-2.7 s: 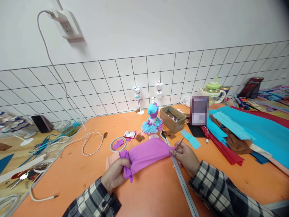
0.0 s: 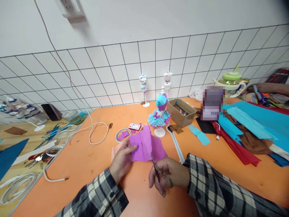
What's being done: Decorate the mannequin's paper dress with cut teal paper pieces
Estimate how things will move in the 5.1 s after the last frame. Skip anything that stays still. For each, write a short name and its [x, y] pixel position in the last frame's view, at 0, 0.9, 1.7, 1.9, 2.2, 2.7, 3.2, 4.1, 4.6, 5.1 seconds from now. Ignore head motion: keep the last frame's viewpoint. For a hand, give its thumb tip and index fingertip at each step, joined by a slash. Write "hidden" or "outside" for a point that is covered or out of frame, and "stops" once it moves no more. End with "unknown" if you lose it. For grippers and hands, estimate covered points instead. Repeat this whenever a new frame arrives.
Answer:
purple crepe paper sheet: [146, 147] [139, 172] [140, 176] [139, 176] [141, 178] [141, 166] [141, 167] [142, 172] [143, 172] [141, 169]
small metal scissors: [156, 168] [168, 172] [156, 177] [156, 178] [156, 176] [155, 156] [154, 154] [155, 160] [157, 160] [157, 162]
left hand: [139, 146]/[137, 136] [115, 175]/[144, 142] [146, 170]/[142, 156] [146, 168]/[143, 154] [146, 165]/[144, 153] [148, 149]/[147, 137] [150, 147]/[149, 135] [151, 152]/[150, 137] [150, 153]/[149, 135] [148, 153]/[148, 137]
right hand: [160, 187]/[151, 189] [180, 187]/[161, 197] [166, 192]/[151, 204] [168, 198]/[152, 205] [165, 194]/[151, 202] [157, 165]/[149, 170] [157, 158]/[149, 166] [160, 164]/[151, 173] [160, 166]/[155, 174] [159, 168]/[155, 176]

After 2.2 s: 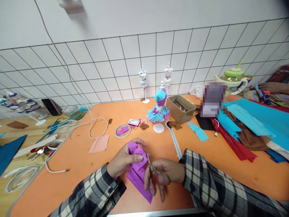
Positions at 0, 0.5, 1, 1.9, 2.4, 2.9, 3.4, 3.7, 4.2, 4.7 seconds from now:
purple crepe paper sheet: [138, 170] [139, 159] [139, 160] [140, 165] [140, 165] [139, 162] stops
small metal scissors: [153, 168] [153, 150] [152, 149] [153, 153] [154, 154] [154, 155] stops
left hand: [144, 158]/[142, 147] [145, 143]/[145, 132] [148, 142]/[148, 131] [148, 147]/[148, 132] [148, 147]/[148, 130] [146, 147]/[146, 132] [147, 146]/[146, 132] [147, 147]/[146, 132] [147, 145]/[146, 132] [148, 148]/[147, 133]
right hand: [161, 184]/[148, 192] [154, 158]/[146, 163] [155, 152]/[147, 159] [157, 157]/[149, 166] [157, 159]/[152, 167] [156, 161]/[152, 169] [156, 160]/[152, 169] [157, 161]/[151, 169] [153, 162]/[152, 168] [157, 160]/[150, 170]

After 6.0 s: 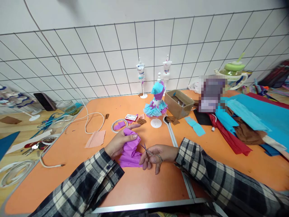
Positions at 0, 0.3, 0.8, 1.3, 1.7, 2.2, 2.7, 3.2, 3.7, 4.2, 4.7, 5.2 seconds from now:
purple crepe paper sheet: [131, 151] [132, 152] [132, 153] [135, 155] [135, 155] [135, 157] [135, 157] [136, 158] [136, 159] [135, 154] [135, 155] [135, 157]
left hand: [138, 136]/[138, 124] [139, 139]/[140, 126] [141, 142]/[142, 127] [143, 141]/[143, 127] [142, 141]/[141, 126] [144, 145]/[144, 128] [144, 144]/[144, 129] [145, 143]/[144, 128] [146, 147]/[146, 128] [138, 135]/[137, 136] [140, 140]/[140, 139] [143, 144]/[140, 141]

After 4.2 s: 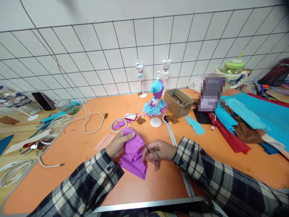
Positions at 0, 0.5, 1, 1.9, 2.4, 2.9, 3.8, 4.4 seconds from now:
purple crepe paper sheet: [134, 154] [134, 154] [134, 156] [136, 160] [135, 159] [135, 160] [133, 151] [134, 156]
left hand: [137, 135]/[136, 135] [139, 140]/[139, 139] [142, 143]/[139, 141] [143, 145]/[141, 144] [143, 146]/[142, 141] [142, 141]/[142, 142] [135, 132]/[138, 134] [141, 142]/[141, 142]

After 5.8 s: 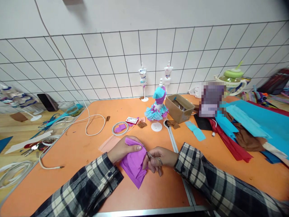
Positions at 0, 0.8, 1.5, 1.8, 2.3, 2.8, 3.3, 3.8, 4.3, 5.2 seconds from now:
left hand: [143, 148]/[141, 147] [143, 151]/[143, 145] [143, 151]/[146, 138] [143, 154]/[147, 136] [140, 147]/[143, 144] [141, 144]/[141, 146] [142, 149]/[144, 144] [143, 151]/[145, 148] [143, 151]/[145, 148] [142, 144]/[143, 146]
right hand: [150, 164]/[144, 170] [149, 166]/[143, 167] [146, 166]/[146, 169] [150, 163]/[147, 170] [150, 162]/[145, 169] [149, 164]/[144, 168] [150, 164]/[145, 168] [152, 163]/[149, 172] [152, 163]/[148, 172] [152, 160]/[149, 167]

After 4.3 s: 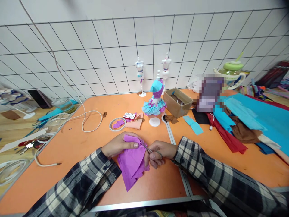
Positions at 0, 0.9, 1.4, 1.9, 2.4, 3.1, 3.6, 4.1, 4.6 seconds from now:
left hand: [140, 146]/[143, 143] [140, 139]/[140, 141] [140, 141]/[141, 142] [139, 138]/[141, 140] [139, 137]/[139, 142] [141, 144]/[142, 142] [142, 142]/[141, 142] [143, 143]/[142, 141] [142, 141]/[141, 140]

